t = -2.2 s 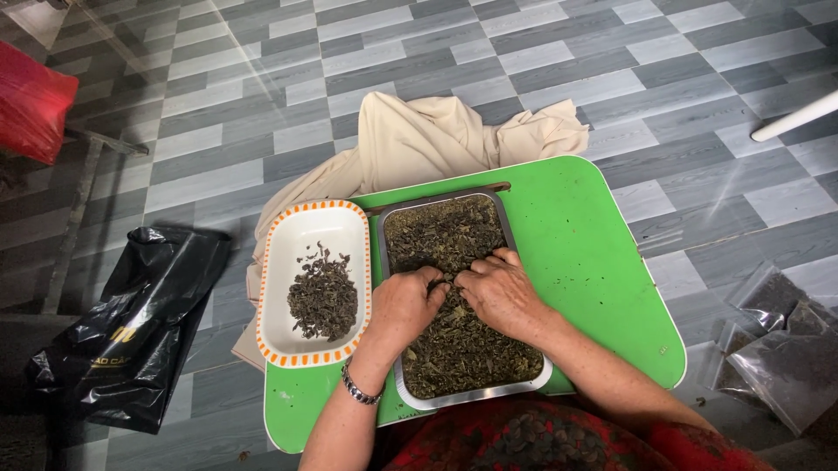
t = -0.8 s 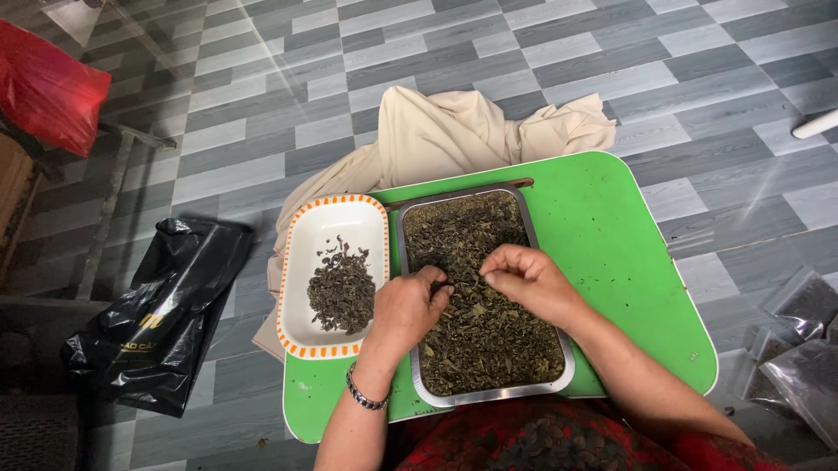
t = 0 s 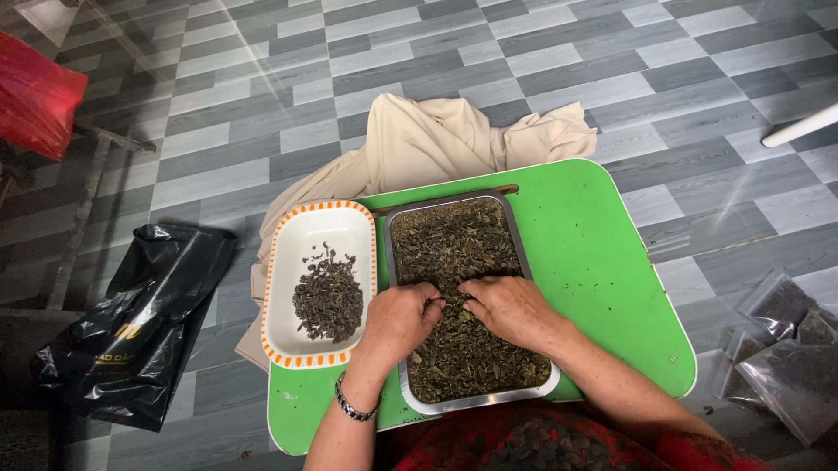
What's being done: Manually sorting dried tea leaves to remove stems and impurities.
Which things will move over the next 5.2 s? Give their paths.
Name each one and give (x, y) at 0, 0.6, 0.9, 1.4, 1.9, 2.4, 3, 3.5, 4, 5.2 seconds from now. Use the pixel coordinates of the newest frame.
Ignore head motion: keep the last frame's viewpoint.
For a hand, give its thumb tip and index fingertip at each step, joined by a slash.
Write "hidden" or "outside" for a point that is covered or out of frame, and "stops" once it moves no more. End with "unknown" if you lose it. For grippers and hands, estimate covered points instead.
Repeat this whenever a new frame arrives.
left hand: (439, 306)/(439, 300) (442, 304)/(442, 300) (443, 302)/(443, 296) (447, 296)/(453, 296) (443, 284)/(446, 291) (450, 287)/(450, 296) (443, 287)/(441, 290) (436, 306)/(441, 308) (451, 311)/(452, 294) (444, 307)/(447, 304)
right hand: (467, 300)/(462, 292) (469, 305)/(460, 298) (471, 303)/(461, 299) (477, 277)/(471, 287) (480, 263)/(481, 275) (478, 265)/(475, 271) (487, 259)/(478, 258) (491, 261)/(480, 257) (489, 264)/(476, 262) (486, 268)/(475, 268)

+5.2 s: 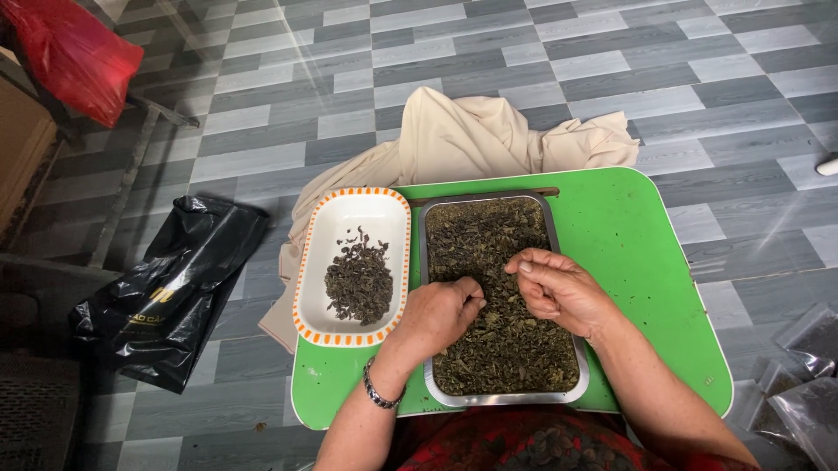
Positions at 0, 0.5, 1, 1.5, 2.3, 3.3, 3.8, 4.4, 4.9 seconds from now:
small bunch of dried tea bits: hidden hidden hidden (468, 275) hidden (485, 287) (485, 286) (450, 277) (454, 279)
left hand: (476, 301)/(478, 298) (471, 272)/(476, 278) (492, 284)/(494, 286) (466, 262)/(468, 270) (479, 304)/(481, 295) (485, 290)/(486, 284) (488, 288)/(488, 285) (452, 249)/(457, 266) (452, 255)/(455, 262)
right hand: (522, 267)/(511, 265) (516, 273)/(508, 272) (498, 284)/(499, 295) (531, 259)/(524, 261) (503, 290)/(498, 287) (499, 295)/(489, 291) (491, 309)/(481, 303) (518, 273)/(512, 277) (531, 257)/(529, 272)

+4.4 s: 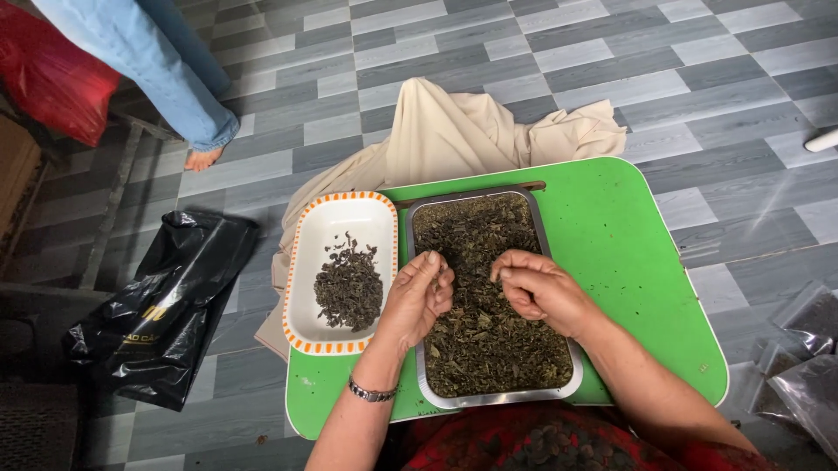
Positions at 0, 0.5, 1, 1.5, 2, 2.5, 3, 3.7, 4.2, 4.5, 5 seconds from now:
left hand: (437, 252)/(443, 268) (437, 258)/(441, 264) (472, 288)/(473, 283) (434, 293)/(434, 285) (452, 286)/(463, 282) (458, 292)/(465, 287) (436, 282)/(441, 278) (457, 318)/(465, 308) (466, 314)/(470, 306) (463, 303)/(465, 294) (451, 291)/(454, 285)
right hand: (505, 271)/(499, 276) (517, 255)/(516, 269) (517, 263)/(505, 257) (511, 274)/(502, 269) (507, 283)/(498, 277) (484, 310)/(479, 305) (494, 285)/(492, 289) (518, 262)/(510, 261) (520, 262)/(511, 261) (510, 265)/(502, 263) (501, 280)/(492, 279)

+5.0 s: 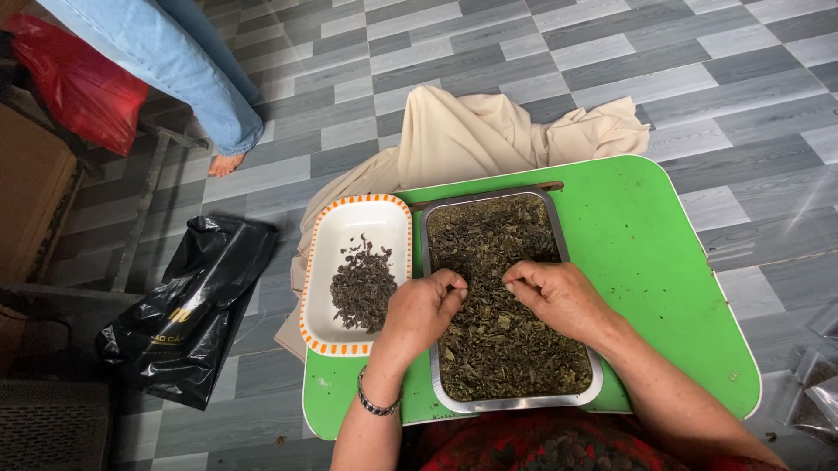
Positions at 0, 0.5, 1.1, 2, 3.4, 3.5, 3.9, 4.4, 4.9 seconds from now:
small bunch of dried tea bits: hidden hidden hidden hidden hidden hidden (549, 261) (556, 285) hidden
left hand: (460, 295)/(465, 290) (476, 302)/(480, 295) (468, 292)/(469, 289) (483, 293)/(483, 284) (457, 249)/(458, 256) (456, 249)/(458, 258) (462, 251)/(460, 262) (466, 254)/(463, 260) (472, 262)/(478, 250)
right hand: (511, 285)/(502, 283) (519, 275)/(508, 275) (534, 293)/(522, 298) (524, 274)/(521, 277) (514, 279)/(497, 275) (508, 272)/(500, 278) (526, 240)/(519, 249) (544, 269)/(538, 268) (544, 306)/(535, 313)

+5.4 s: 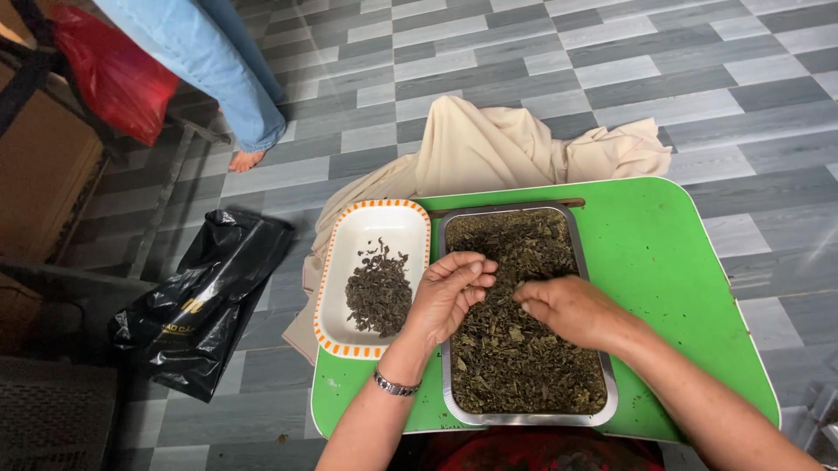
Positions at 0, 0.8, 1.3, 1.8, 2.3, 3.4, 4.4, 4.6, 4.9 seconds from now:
left hand: (480, 267)/(485, 257) (503, 304)/(508, 298) (498, 297)/(503, 291) (490, 295)/(494, 290) (498, 287)/(501, 275) (499, 279)/(511, 280) (486, 273)/(497, 281) (500, 282)/(502, 281) (509, 302)/(515, 297)
right hand: (528, 302)/(517, 308) (516, 361)/(489, 353) (516, 329)/(494, 320) (534, 295)/(520, 286) (533, 284)/(523, 282) (538, 280)/(531, 277) (522, 306)/(512, 314) (545, 269)/(533, 276) (535, 301)/(530, 310)

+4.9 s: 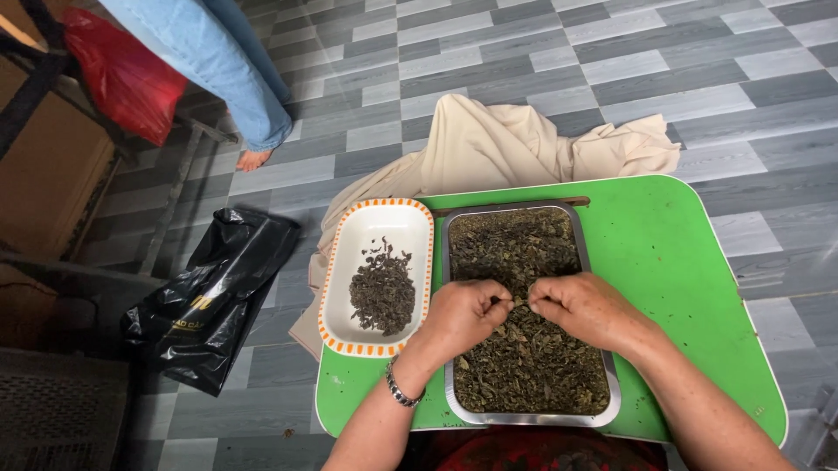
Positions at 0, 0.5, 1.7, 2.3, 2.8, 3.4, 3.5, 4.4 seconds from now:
left hand: (510, 303)/(516, 297) (505, 313)/(506, 304) (519, 308)/(513, 297) (485, 273)/(476, 287) (475, 276)/(484, 283) (473, 281)/(485, 280) (472, 283)/(485, 277) (476, 275)/(492, 286)
right hand: (536, 302)/(531, 311) (535, 318)/(531, 322) (523, 292)/(517, 296) (503, 336)/(495, 322) (476, 373)/(464, 361) (504, 342)/(492, 329) (506, 335)/(490, 318) (498, 168)/(472, 92)

